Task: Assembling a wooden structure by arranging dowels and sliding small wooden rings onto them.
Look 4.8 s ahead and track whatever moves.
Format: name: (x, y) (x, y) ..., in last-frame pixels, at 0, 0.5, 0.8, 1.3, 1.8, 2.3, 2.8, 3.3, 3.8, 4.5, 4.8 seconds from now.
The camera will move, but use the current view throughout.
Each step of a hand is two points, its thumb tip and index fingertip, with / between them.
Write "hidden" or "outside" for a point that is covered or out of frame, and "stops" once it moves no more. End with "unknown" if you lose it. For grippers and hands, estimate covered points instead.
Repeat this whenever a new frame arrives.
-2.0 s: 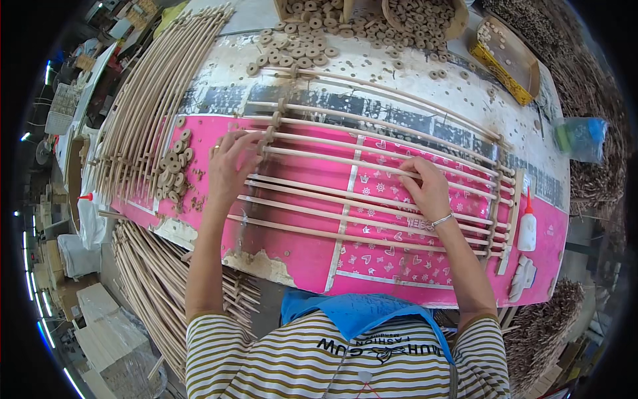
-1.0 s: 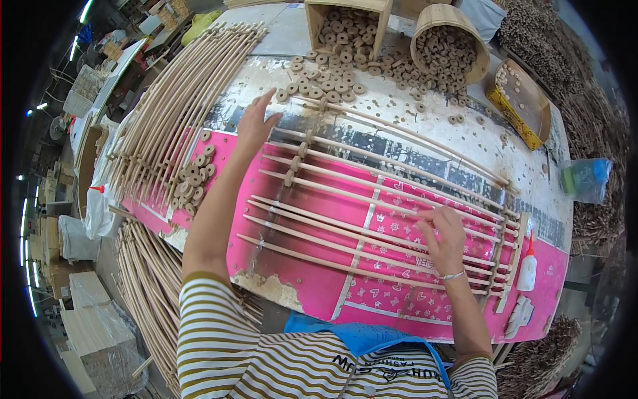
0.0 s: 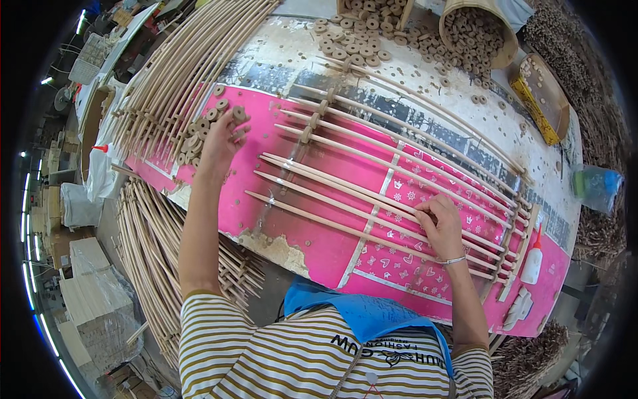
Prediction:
long wooden dowel: (399, 204) (401, 192) (401, 191) (406, 188) (404, 188) (400, 189) stops
small wooden ring: (239, 115) (255, 137) (262, 141) (291, 142) (280, 139) (292, 148) (301, 151) stops
small wooden ring: hidden hidden hidden hidden hidden hidden hidden (233, 153) (246, 152) (276, 157) (280, 159)
left hand: (228, 112)/(240, 112) (245, 136)/(257, 131) (253, 134)/(265, 134) (283, 137)/(290, 139) (269, 138)/(276, 139) (285, 158)/(290, 135) (262, 140)/(262, 126) (230, 141)/(241, 138) (242, 147)/(251, 131) (280, 158)/(252, 129) (284, 163)/(260, 131)
right hand: (420, 214)/(423, 208) (428, 205)/(429, 203) (426, 206)/(428, 202) (427, 202)/(432, 197) (419, 196)/(421, 194) (420, 202)/(424, 196) (421, 207)/(426, 197) (411, 211)/(415, 206) stops

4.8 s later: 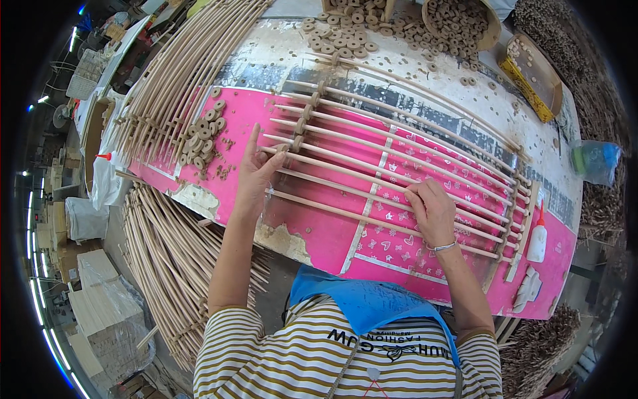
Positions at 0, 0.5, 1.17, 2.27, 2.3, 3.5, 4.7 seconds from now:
long wooden dowel: (391, 186) (389, 184) (414, 190) (388, 182) stops
small wooden ring: hidden hidden hidden (204, 142) (204, 142) (255, 163) (288, 168)
left hand: (282, 153)/(258, 126) (279, 165)/(282, 144) (282, 166)/(285, 143) (212, 150)/(208, 139) (211, 151)/(207, 141) (253, 166)/(250, 162) (285, 173)/(281, 168)
right hand: (408, 195)/(412, 192) (406, 194)/(411, 188) (402, 192)/(406, 187) (409, 213)/(414, 208) (409, 213)/(413, 207) (409, 213)/(414, 209) (410, 208)/(415, 204)

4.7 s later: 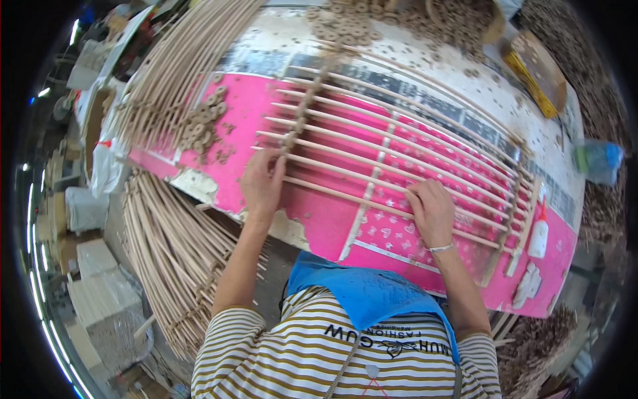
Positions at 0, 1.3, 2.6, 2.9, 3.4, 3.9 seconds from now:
long wooden dowel: (381, 207) (374, 202) (378, 192) (377, 193) (375, 195) (373, 195)
small wooden ring: hidden (194, 137) (230, 154) (230, 160) (259, 168) (270, 173)
left hand: (279, 159)/(275, 154) (202, 144)/(192, 131) (228, 159)/(225, 152) (230, 164)/(226, 157) (260, 175)/(255, 167) (270, 180)/(265, 170)
right hand: (407, 194)/(412, 190) (400, 217)/(402, 210) (406, 212)/(408, 204) (405, 213)/(407, 206) (399, 213)/(403, 206) (397, 209)/(403, 205)

